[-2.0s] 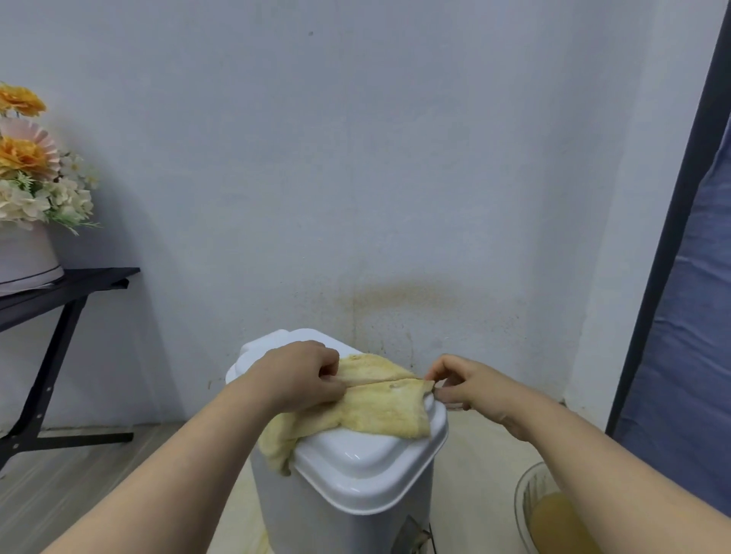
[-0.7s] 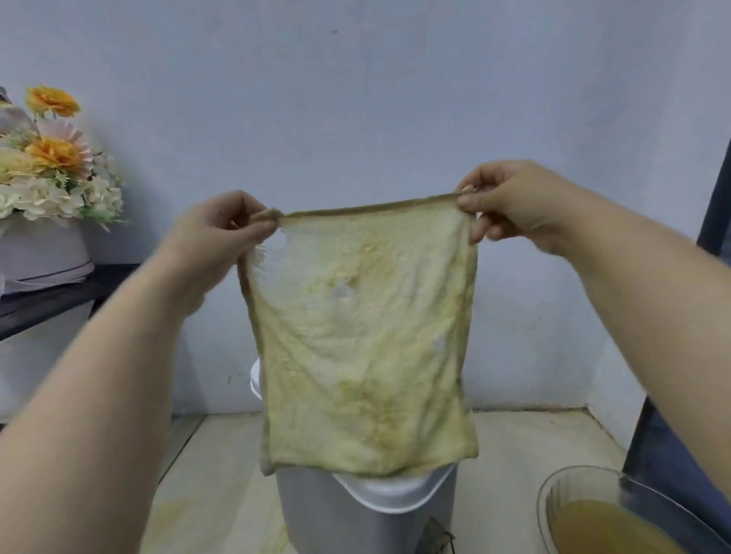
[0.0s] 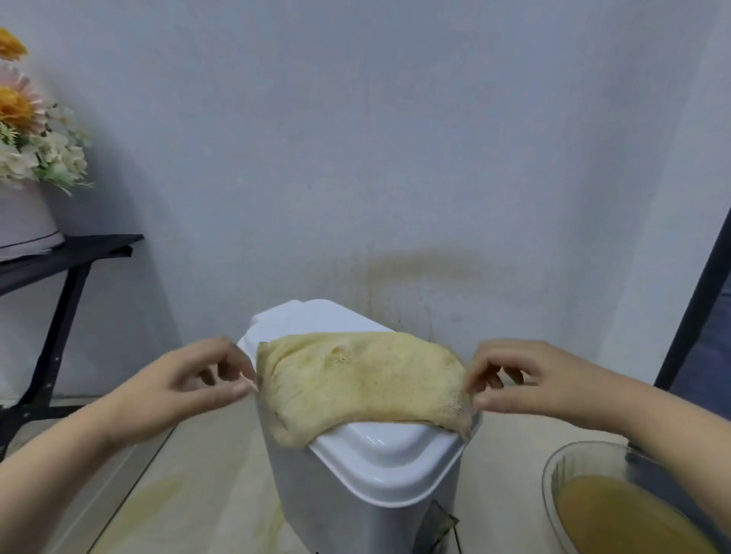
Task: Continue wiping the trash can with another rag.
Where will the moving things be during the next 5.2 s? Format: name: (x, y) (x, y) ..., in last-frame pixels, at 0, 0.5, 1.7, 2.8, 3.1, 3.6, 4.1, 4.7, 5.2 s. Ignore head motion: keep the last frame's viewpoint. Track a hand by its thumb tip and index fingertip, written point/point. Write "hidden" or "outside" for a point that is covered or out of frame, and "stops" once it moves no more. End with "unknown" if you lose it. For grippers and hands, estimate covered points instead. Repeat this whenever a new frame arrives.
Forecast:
yellow rag: (363, 383) (365, 379) (328, 324) (397, 365) (398, 389) (449, 387) (400, 421) (461, 400) (445, 329)
gray trash can with white lid: (361, 451) (361, 451) (361, 451) (361, 451) (361, 451) (359, 443) (372, 435) (399, 423) (407, 413)
left hand: (252, 394)/(255, 381) (280, 334)/(272, 338) (246, 269)/(239, 270) (355, 325)/(350, 321) (325, 330)/(335, 351) (333, 335)/(334, 312) (342, 331)/(344, 309) (383, 318)/(391, 299) (407, 335)/(403, 308)
right hand: (468, 405)/(464, 398) (352, 313)/(344, 306) (329, 228)/(317, 216) (450, 300)/(450, 305) (465, 381)/(441, 387) (447, 367)/(414, 345) (390, 447)/(359, 413) (464, 384)/(454, 347) (451, 319)/(446, 296)

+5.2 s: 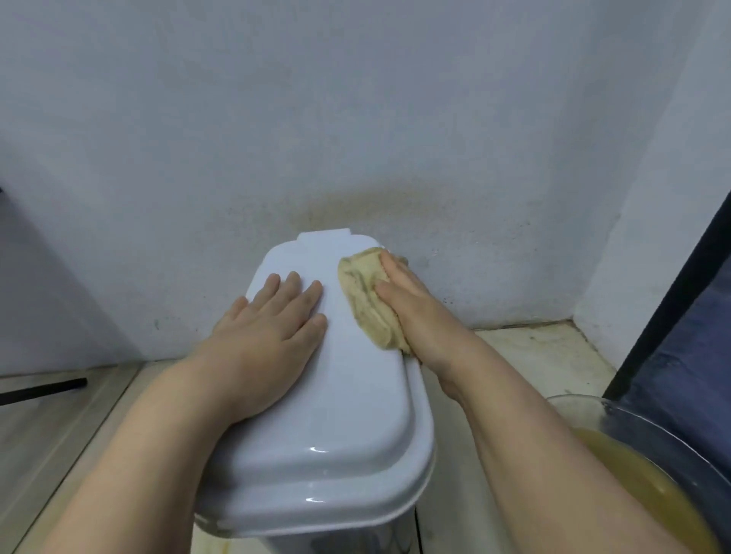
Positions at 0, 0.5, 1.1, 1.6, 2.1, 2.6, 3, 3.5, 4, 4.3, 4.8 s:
yellow rag: (372, 297) (373, 328) (368, 276) (339, 263) (378, 367) (387, 360) (410, 314) (404, 300) (461, 318) (394, 305) (475, 317)
gray trash can with white lid: (323, 411) (319, 406) (324, 410) (331, 412) (308, 449) (306, 446) (320, 434) (328, 421) (322, 414) (325, 414) (327, 417)
left hand: (317, 309)/(321, 268) (310, 312)/(303, 274) (312, 315)/(299, 277) (320, 320)/(308, 281) (211, 367)/(193, 322) (219, 361)/(203, 313) (226, 355)/(216, 306) (232, 333)/(234, 293) (260, 315)/(251, 280) (261, 316)/(253, 277) (266, 315)/(261, 278)
right hand: (379, 283)/(380, 248) (372, 304)/(371, 259) (367, 254)/(376, 229) (330, 248)/(320, 225) (330, 360)/(326, 302) (331, 365)/(339, 309) (396, 304)/(394, 264) (390, 290)/(382, 253) (468, 305)/(454, 273) (362, 298)/(349, 260) (474, 320)/(459, 278)

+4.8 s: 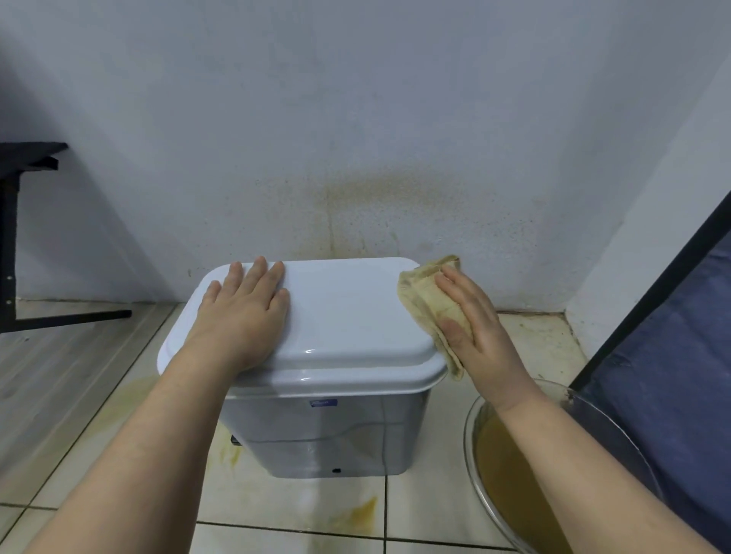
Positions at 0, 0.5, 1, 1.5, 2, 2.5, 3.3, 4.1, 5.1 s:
yellow rag: (434, 308) (402, 346) (424, 350) (408, 303) (404, 354) (379, 366) (385, 321) (341, 347) (339, 354)
gray trash can with white lid: (318, 368) (319, 365) (318, 365) (316, 365) (322, 375) (319, 378) (340, 359) (298, 383) (278, 415)
left hand: (276, 285)/(275, 254) (278, 288)/(277, 254) (280, 289)/(281, 254) (281, 287)/(285, 255) (306, 302)/(300, 269) (297, 291)/(301, 263) (327, 287)/(318, 256) (297, 291)/(302, 259) (283, 322)/(295, 286)
right hand: (434, 311)/(430, 275) (402, 383)/(371, 357) (431, 387)/(402, 352) (403, 293)/(407, 257) (399, 343)/(392, 305) (392, 345)/(402, 296) (390, 300)/(390, 269) (352, 325)/(361, 296) (338, 364)/(341, 307)

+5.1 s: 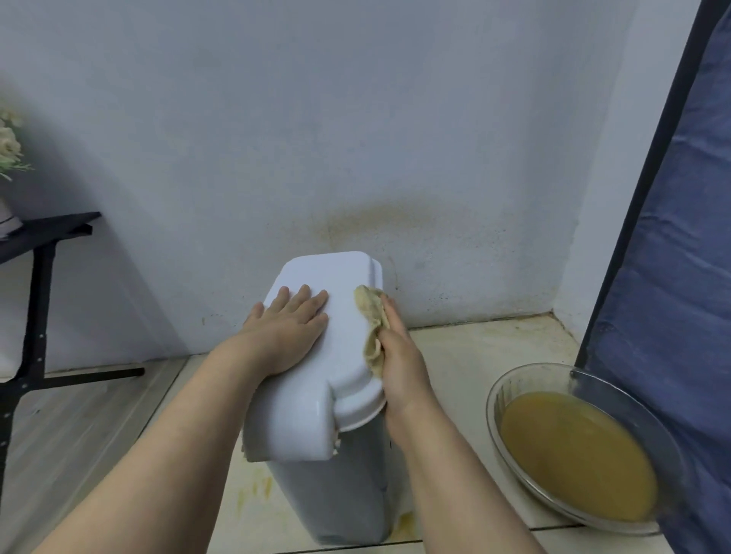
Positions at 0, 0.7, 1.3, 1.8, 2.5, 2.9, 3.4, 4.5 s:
yellow rag: (372, 328) (349, 343) (347, 336) (356, 291) (380, 304) (366, 291) (402, 333) (408, 317)
gray trash can with white lid: (323, 397) (311, 385) (310, 378) (311, 373) (314, 394) (326, 392) (323, 381) (320, 380)
left hand: (320, 312)/(324, 287) (313, 311)/(318, 286) (313, 312)/(320, 285) (277, 312)/(271, 283) (258, 315)/(258, 288) (259, 316)/(264, 289) (334, 302)/(333, 277) (329, 305)/(336, 277)
right hand: (373, 334)/(368, 290) (348, 333)/(370, 296) (345, 330)/(357, 296) (359, 274)/(354, 261) (381, 293)/(379, 268) (358, 292)/(344, 273) (379, 332)/(401, 304) (403, 295)/(405, 271)

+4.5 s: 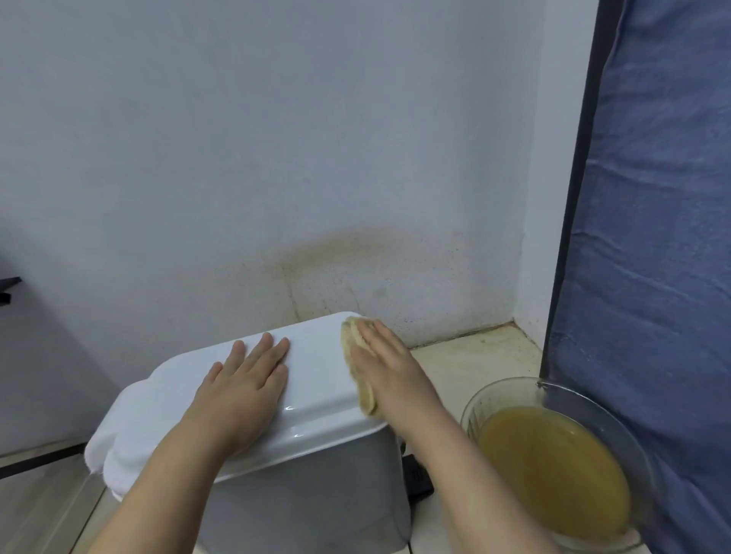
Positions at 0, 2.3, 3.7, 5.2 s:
yellow rag: (361, 363) (303, 342) (320, 444) (358, 420)
gray trash can with white lid: (274, 445) (263, 438) (325, 437) (285, 418)
left hand: (277, 361)/(284, 327) (261, 369)/(265, 333) (307, 393)/(276, 320) (259, 351)/(277, 327)
right hand: (351, 342)/(353, 314) (309, 321)/(309, 298) (301, 424)/(297, 378) (358, 422)/(360, 392)

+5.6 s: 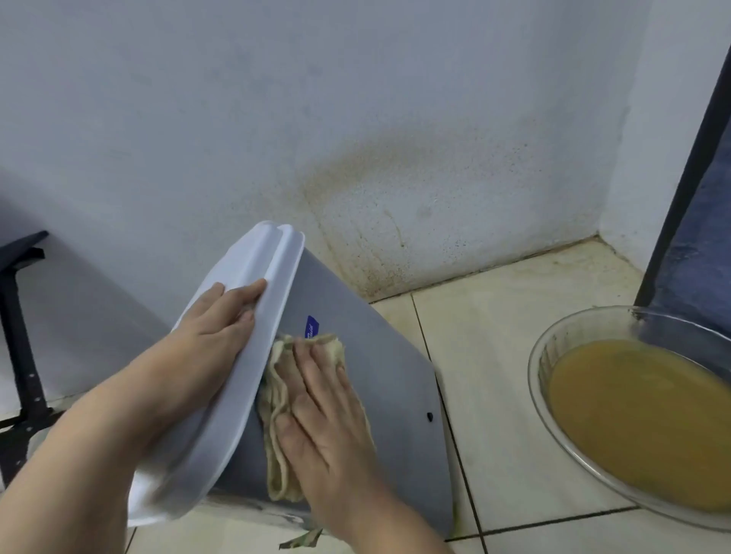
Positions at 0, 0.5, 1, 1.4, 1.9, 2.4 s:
yellow rag: (306, 409) (337, 396) (427, 375) (344, 364) (344, 320) (412, 316)
gray trash can with white lid: (297, 394) (297, 404) (297, 402) (318, 405) (325, 426) (333, 424)
left hand: (253, 303)/(273, 268) (256, 297)/(270, 267) (257, 330)/(268, 282) (282, 317)/(281, 280) (286, 329)/(290, 298) (370, 263)/(356, 264)
right hand: (277, 413)/(278, 348) (287, 412)/(317, 354) (448, 330)/(409, 304) (329, 343)/(316, 291) (329, 311)/(320, 277) (448, 290)/(446, 298)

